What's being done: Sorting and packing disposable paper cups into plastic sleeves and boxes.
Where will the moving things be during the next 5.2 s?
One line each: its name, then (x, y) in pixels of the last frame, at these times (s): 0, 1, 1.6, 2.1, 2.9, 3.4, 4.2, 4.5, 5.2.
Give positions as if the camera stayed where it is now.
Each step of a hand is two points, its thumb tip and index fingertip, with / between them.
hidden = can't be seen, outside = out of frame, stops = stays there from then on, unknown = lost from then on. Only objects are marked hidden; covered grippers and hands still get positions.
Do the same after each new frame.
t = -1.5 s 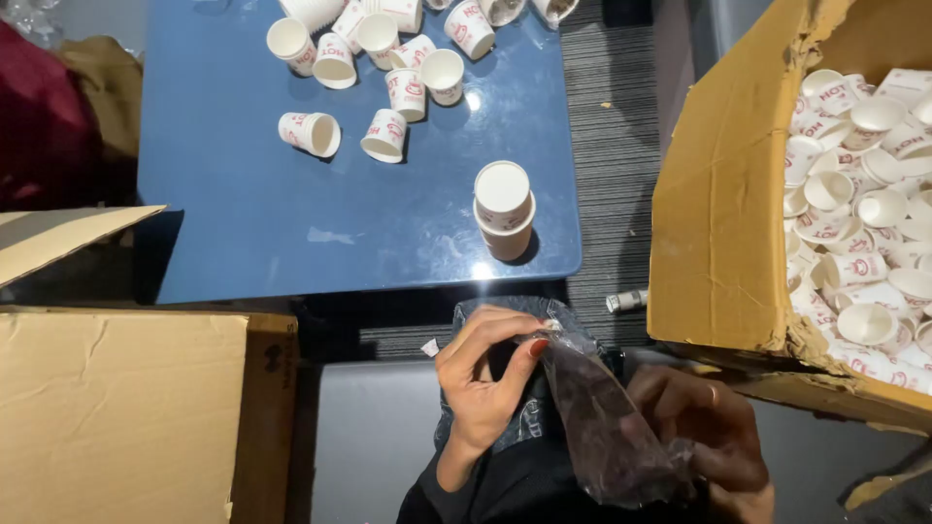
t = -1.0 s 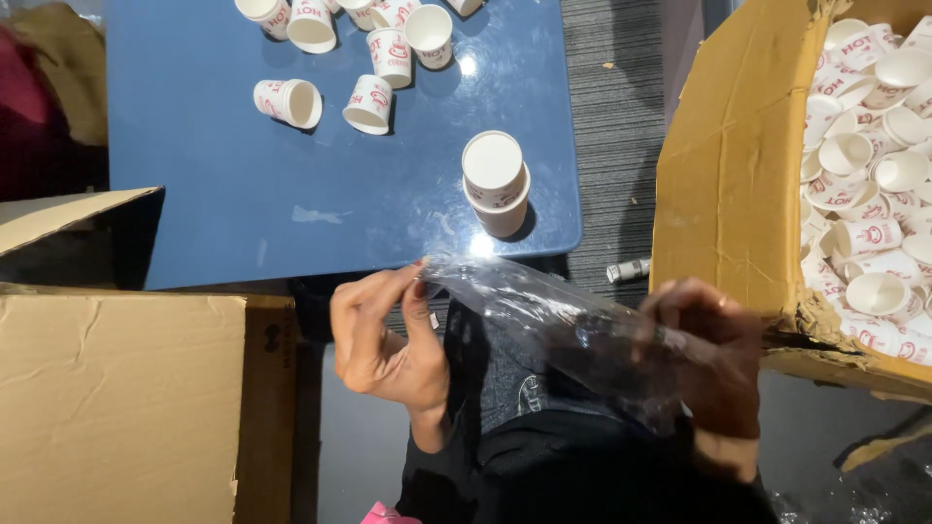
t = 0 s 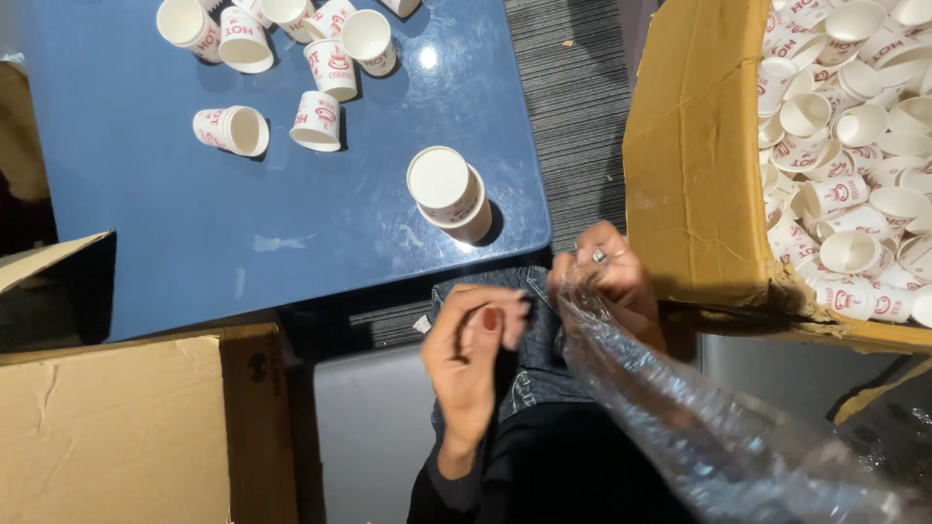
clear plastic sleeve: (714, 429) (543, 203) (421, 131) (444, 146) (460, 138) (427, 123) (508, 201) (502, 199) (499, 200)
tall stack of paper cups: (449, 194) (449, 194) (449, 194) (449, 194) (457, 155) (433, 140) (507, 196) (502, 196) (499, 200)
left hand: (496, 310)/(512, 295) (388, 184)/(370, 174) (420, 199)/(409, 184) (406, 201)/(399, 183) (485, 191)/(437, 146) (430, 179)/(431, 138) (495, 311)/(482, 270) (492, 312)/(476, 274) (497, 292)/(475, 255)
right hand: (580, 279)/(580, 268) (476, 135)/(496, 105) (479, 153)/(477, 146) (494, 162)/(491, 143) (475, 218)/(491, 153) (478, 269)/(517, 177) (492, 262)/(543, 204) (492, 261)/(534, 232) (495, 295)/(529, 272)

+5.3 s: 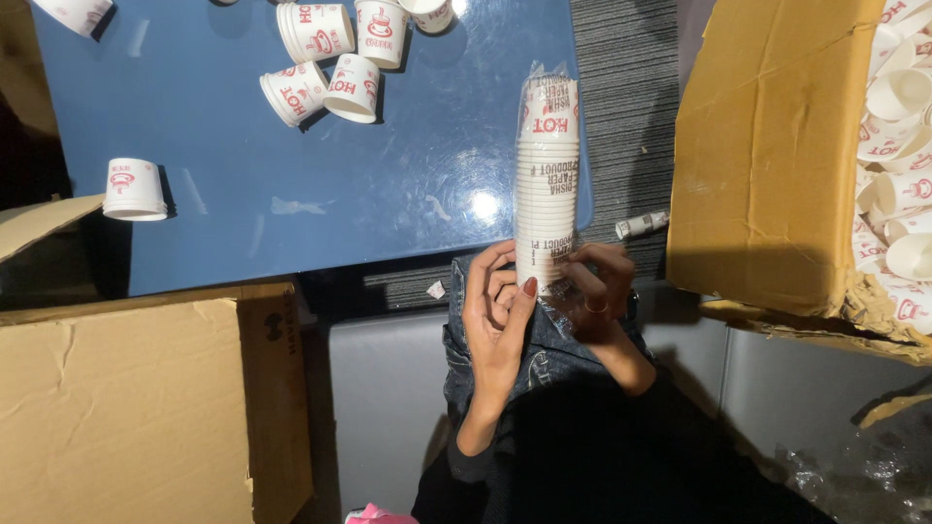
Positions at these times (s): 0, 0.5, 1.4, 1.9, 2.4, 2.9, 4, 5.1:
left hand: (535, 283)/(514, 243) (534, 276)/(514, 241) (531, 262)/(516, 242) (534, 257)/(518, 241) (535, 255)/(518, 242) (548, 255)/(510, 222) (551, 260)/(544, 234) (545, 257)/(549, 210)
right hand: (525, 288)/(567, 266) (539, 275)/(566, 271) (536, 287)/(549, 268) (539, 288)/(549, 267) (540, 259)/(549, 256) (537, 257)/(561, 245) (546, 251)/(564, 222) (542, 263)/(574, 198)

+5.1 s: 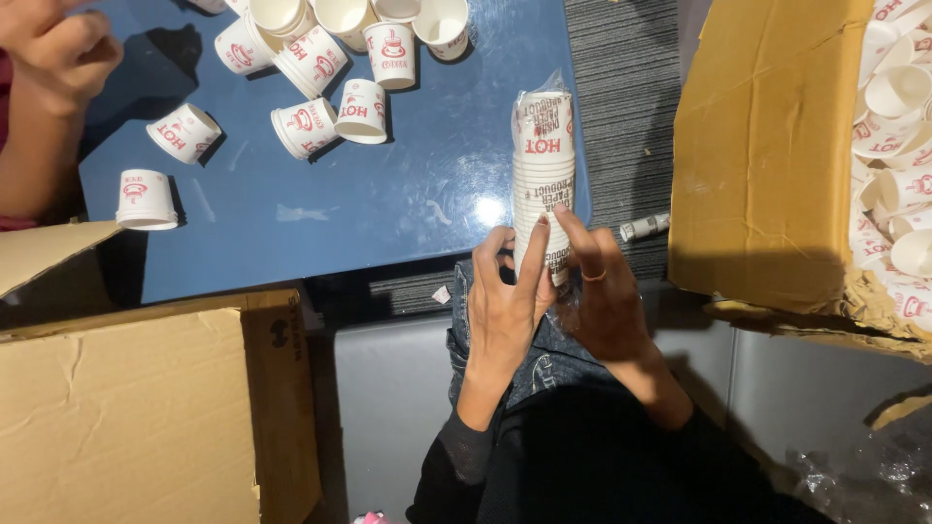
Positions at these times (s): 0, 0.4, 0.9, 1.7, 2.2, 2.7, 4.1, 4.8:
clear plastic sleeve: (543, 185) (537, 185) (532, 189) (549, 212) (547, 232) (541, 210) (595, 113) outside
tall stack of paper cups: (543, 185) (537, 185) (532, 189) (549, 212) (547, 232) (541, 210) (595, 113) outside
left hand: (545, 270)/(545, 224) (543, 270)/(540, 225) (544, 275)/(534, 211) (547, 277)/(530, 198) (543, 325)/(507, 253) (544, 321)/(518, 265) (574, 261)/(485, 217) (501, 187)/(495, 167)
right hand: (542, 276)/(567, 212) (550, 283)/(558, 211) (543, 281)/(556, 214) (559, 308)/(575, 229) (543, 358)/(542, 240) (555, 277)/(556, 223) (629, 220)/(631, 151) outside

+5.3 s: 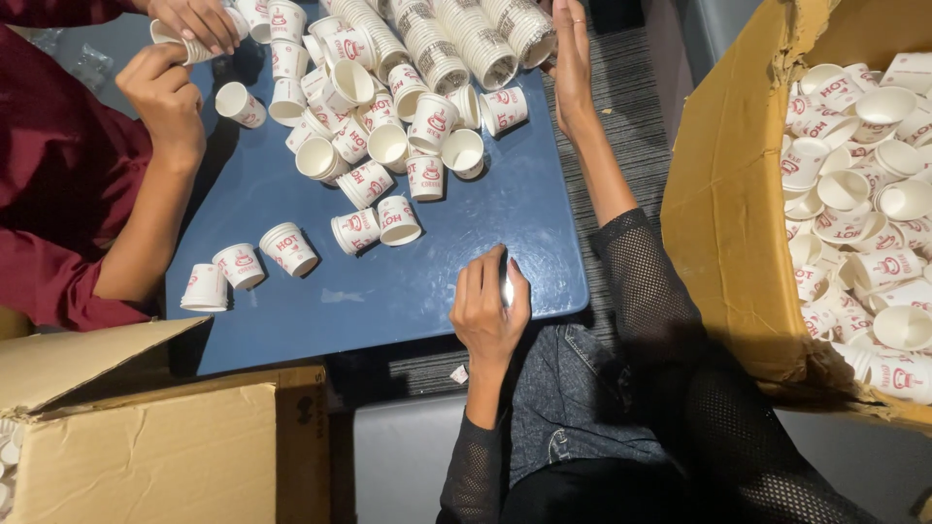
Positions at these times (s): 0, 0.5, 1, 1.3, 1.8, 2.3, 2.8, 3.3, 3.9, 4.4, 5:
clear plastic sleeve: (517, 25) outside stops
tall stack of paper cups: (517, 25) outside stops
short stack of paper cups: hidden hidden hidden hidden hidden hidden outside outside (555, 276) (524, 262) (524, 262)
left hand: (510, 263)/(502, 247) (511, 259)/(507, 244) (592, 397)/(608, 377) unknown
right hand: (567, 13)/outside (603, 166)/(606, 139) (599, 410)/(588, 383) (832, 393)/(818, 361) outside (884, 322)/(847, 294) (924, 240)/(904, 198) outside (672, 312)/(642, 263) (895, 190)/(885, 183) (902, 205)/(913, 173)

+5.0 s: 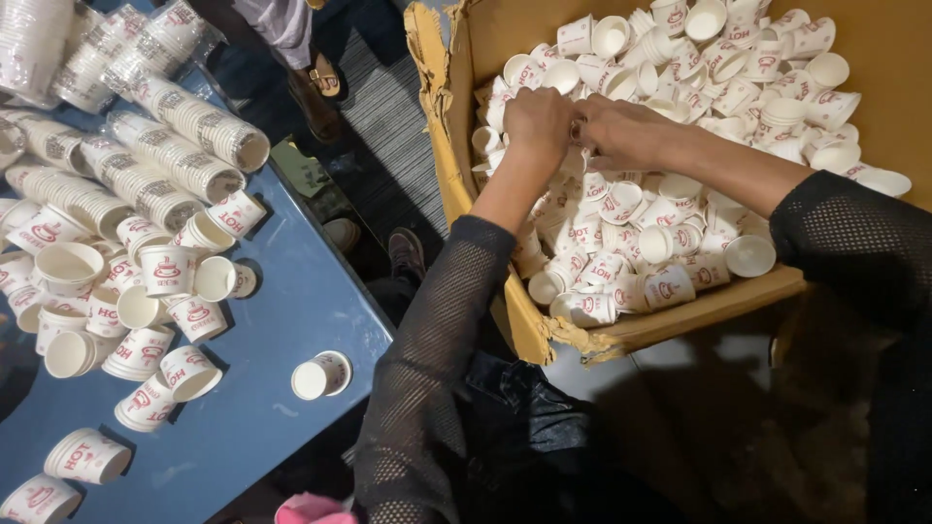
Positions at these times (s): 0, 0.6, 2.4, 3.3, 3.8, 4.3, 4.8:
short stack of paper cups: hidden (588, 130) (496, 286) (293, 388) (296, 378) (299, 391) (299, 391)
left hand: (549, 139)/(553, 122) (544, 145)/(549, 134) (293, 412)/(250, 393) (305, 425)/(214, 387) (303, 415)/(223, 379) (346, 424)/(346, 394) (517, 179)/(510, 161)
right hand: (593, 165)/(586, 138) (597, 147)/(581, 108) (439, 387)/(437, 331) (281, 426)/(261, 382) (287, 413)/(275, 368) (535, 315)/(526, 288) (553, 192)/(532, 166)

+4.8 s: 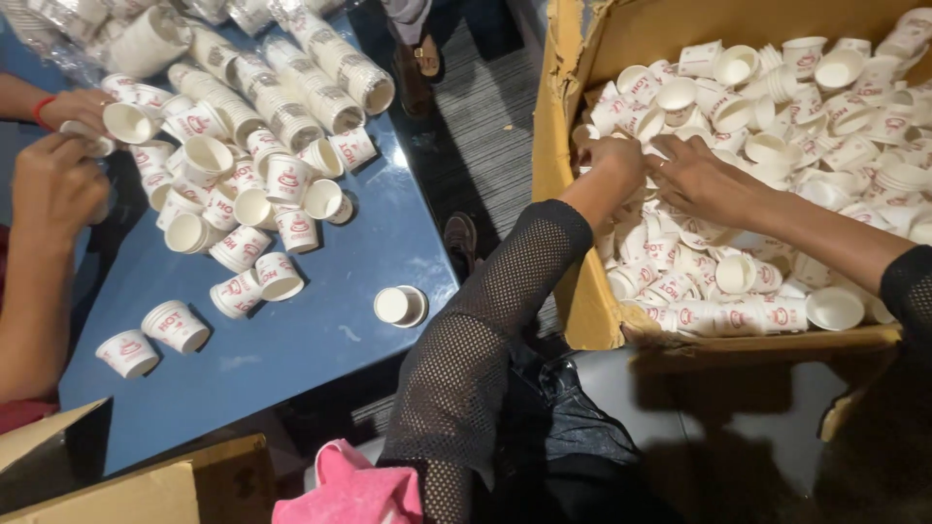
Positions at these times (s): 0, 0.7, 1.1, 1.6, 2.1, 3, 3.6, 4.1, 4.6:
short stack of paper cups: hidden (538, 189) (303, 353) (346, 325) (368, 333) hidden hidden hidden hidden
short stack of paper cups: hidden (704, 137) (751, 160) (480, 310) (424, 319) (393, 318) (362, 316) stops
left hand: (621, 181)/(616, 163) (552, 214)/(506, 145) (334, 366)/(296, 326) (371, 339)/(335, 309) (392, 348)/(361, 313) (400, 336)/(362, 305) (449, 374)/(445, 366) (660, 198)/(663, 185) (651, 181)/(653, 177)
right hand: (664, 197)/(648, 168) (687, 165)/(692, 125) (723, 184)/(740, 164) (413, 359)/(412, 305) (358, 361)/(349, 314) (415, 377)/(395, 315) (714, 188)/(709, 177) (700, 222)/(695, 208) (699, 218)/(680, 189)

